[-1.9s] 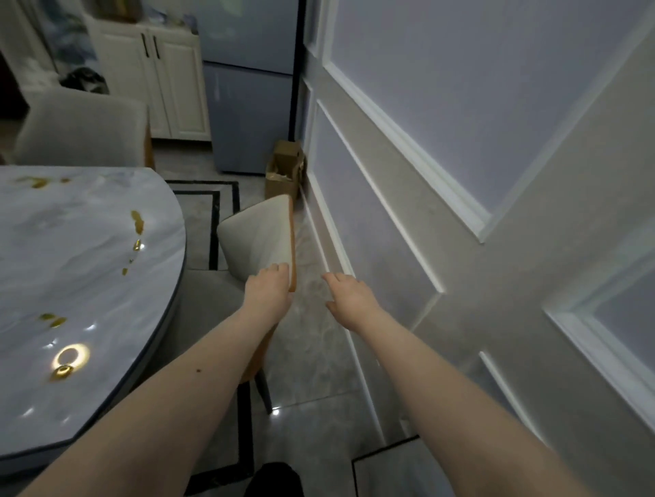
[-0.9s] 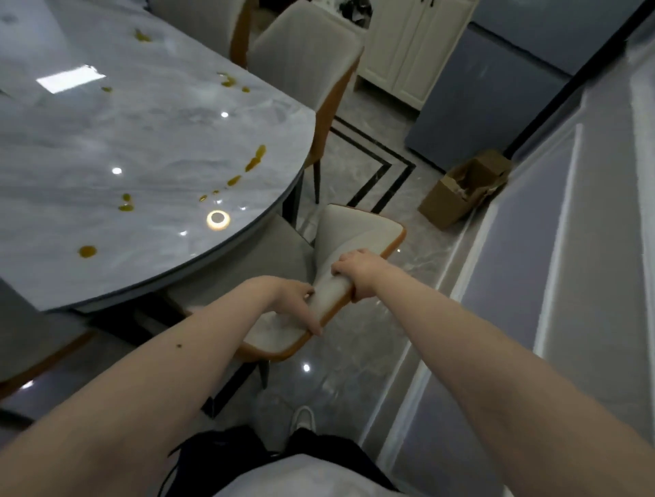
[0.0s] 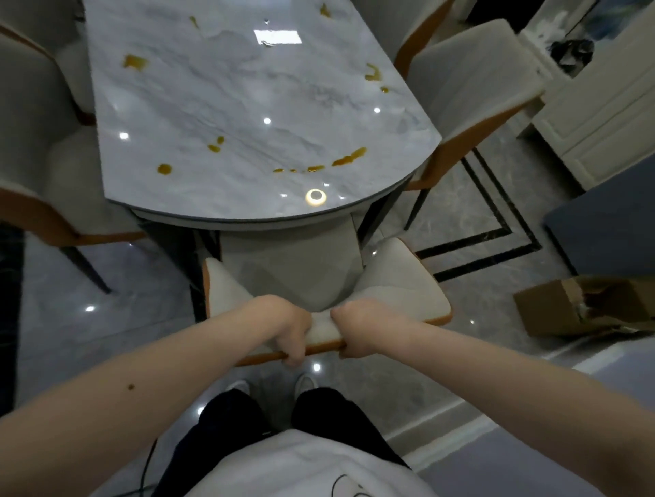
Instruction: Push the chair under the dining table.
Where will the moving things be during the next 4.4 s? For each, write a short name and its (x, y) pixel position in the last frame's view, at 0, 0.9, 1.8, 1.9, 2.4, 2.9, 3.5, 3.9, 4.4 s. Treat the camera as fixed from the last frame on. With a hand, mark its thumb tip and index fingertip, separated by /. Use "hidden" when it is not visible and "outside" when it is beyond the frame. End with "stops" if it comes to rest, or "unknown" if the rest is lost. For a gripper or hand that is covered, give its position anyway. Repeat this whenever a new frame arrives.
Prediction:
beige and orange dining chair: (307, 292) (314, 289) (315, 287) (316, 287) (318, 287) (320, 286) (321, 287) (318, 284) (340, 289)
left hand: (293, 364)/(296, 335) (308, 349)/(312, 323) (315, 352)/(317, 322) (314, 353)/(317, 321) (320, 353)/(320, 324) (324, 357)/(324, 325) (325, 357)/(323, 321) (349, 350)/(343, 311) (487, 228)/(472, 214)
right hand: (340, 348)/(336, 318) (368, 330)/(346, 307) (377, 333)/(353, 305) (376, 331)/(351, 303) (376, 326)/(351, 303) (379, 326)/(354, 303) (378, 330)/(355, 304) (392, 328)/(370, 294) (512, 209)/(499, 190)

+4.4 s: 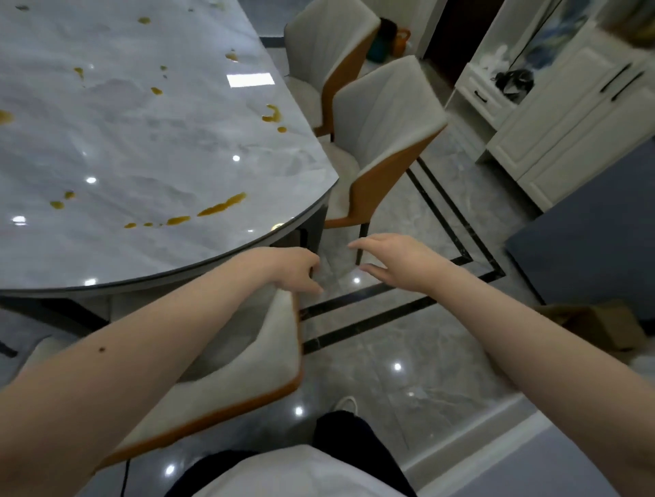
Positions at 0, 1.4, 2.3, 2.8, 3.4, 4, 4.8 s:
beige and orange dining chair: (377, 138) (386, 125) (373, 131) (378, 133) (373, 130) (370, 123) (368, 121)
left hand: (325, 292)/(322, 271) (445, 106)/(422, 104) (425, 115)/(406, 117) (422, 118)/(411, 118) (421, 112)/(414, 118) (417, 101)/(410, 107) (417, 97)/(408, 102)
right hand: (359, 265)/(347, 242) (443, 88)/(428, 71) (424, 91)/(406, 94) (419, 85)/(406, 88) (403, 80)/(396, 85) (394, 72)/(388, 78) (389, 73)/(384, 76)

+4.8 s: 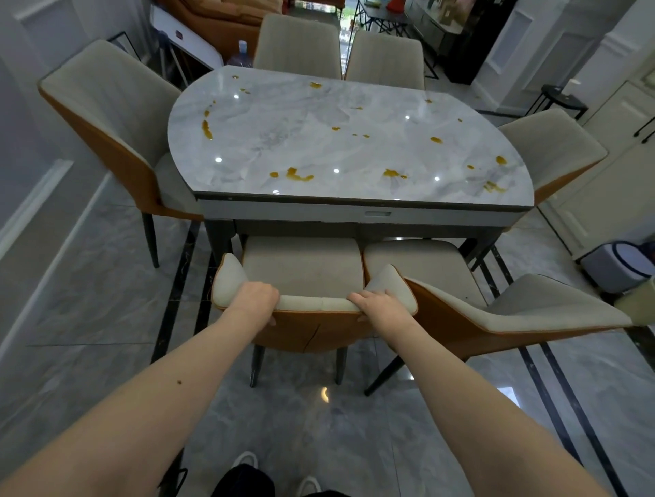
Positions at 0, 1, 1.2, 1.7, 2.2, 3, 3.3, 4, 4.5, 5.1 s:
beige and orange dining chair: (479, 307) (452, 306) (452, 305) (447, 301) (448, 298) (455, 300) (455, 299) (459, 295) (463, 295) (476, 297)
left hand: (275, 318)/(268, 297) (514, 347)/(509, 312) (499, 333)/(495, 313) (470, 308)/(473, 295) (466, 310)/(471, 291) (465, 317)/(470, 295) (465, 315)/(470, 295) (460, 312)/(464, 290) (465, 309)/(468, 288) (441, 309)/(435, 269)
right hand: (361, 317)/(347, 300) (572, 348)/(561, 318) (564, 331)/(547, 311) (534, 315)/(515, 301) (526, 312)/(513, 299) (529, 313)/(521, 305) (530, 314)/(521, 305) (529, 310)/(514, 297) (526, 307)/(516, 295) (488, 309)/(485, 293)

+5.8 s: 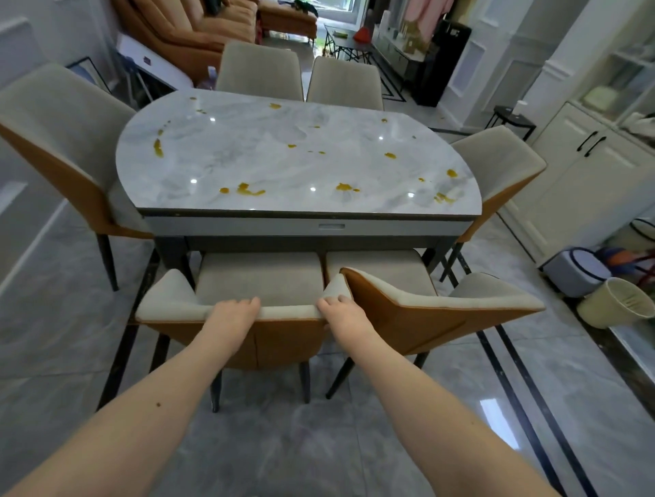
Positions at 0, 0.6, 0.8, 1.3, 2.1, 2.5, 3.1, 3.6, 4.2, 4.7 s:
beige and orange dining chair: (420, 304) (420, 304) (420, 304) (420, 304) (420, 304) (432, 304) (434, 302) (436, 303) stops
left hand: (244, 321)/(255, 295) (248, 316)/(258, 295) (249, 316)/(258, 294) (247, 316)/(256, 293) (340, 316)/(350, 292) (415, 317)/(419, 288) (414, 312)/(415, 295) (410, 318)/(415, 298) (412, 314)/(415, 299) (412, 311)/(414, 301)
right hand: (328, 322)/(318, 307) (329, 320)/(318, 299) (327, 318)/(316, 297) (326, 321)/(314, 296) (384, 320)/(378, 293) (470, 318)/(460, 298) (477, 315)/(464, 302) (479, 318)/(466, 304) stops

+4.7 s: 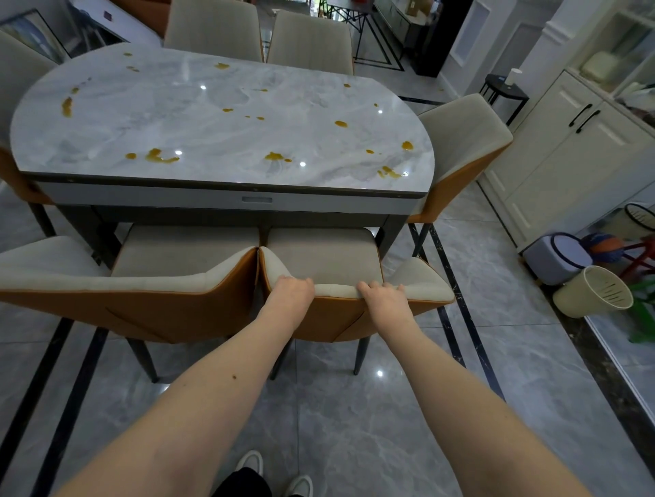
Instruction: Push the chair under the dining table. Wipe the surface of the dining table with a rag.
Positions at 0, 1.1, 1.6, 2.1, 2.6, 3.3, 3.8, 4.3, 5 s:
beige and orange dining chair: (340, 287) (340, 286) (338, 285) (317, 271) stops
left hand: (296, 295)/(303, 284) (297, 301)/(305, 279) (373, 301)/(376, 289) (541, 376)/(545, 366) outside unknown
right hand: (374, 309)/(361, 290) (373, 307)/(364, 288) (421, 314)/(417, 297) (584, 428)/(591, 406) outside unknown

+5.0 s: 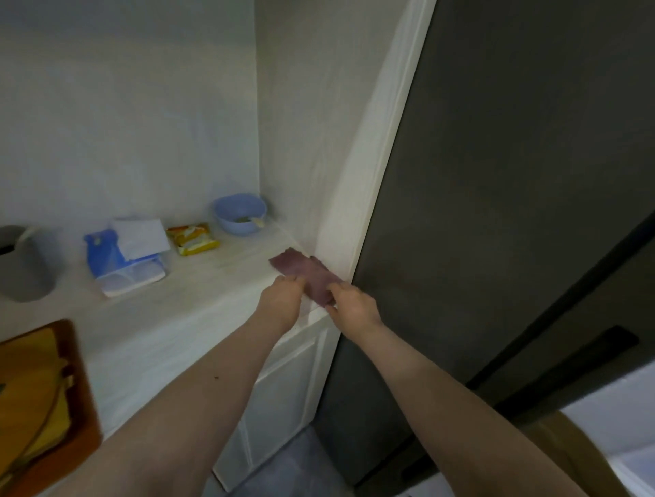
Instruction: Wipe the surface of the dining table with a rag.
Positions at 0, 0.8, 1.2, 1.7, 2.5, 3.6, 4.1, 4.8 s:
mauve cleaning rag: (309, 275) (341, 319) outside outside hidden hidden hidden hidden
left hand: (293, 295)/(302, 280) (318, 311)/(332, 304) (444, 483)/(445, 482) outside unknown
right hand: (328, 301)/(329, 289) (362, 329)/(359, 329) outside unknown

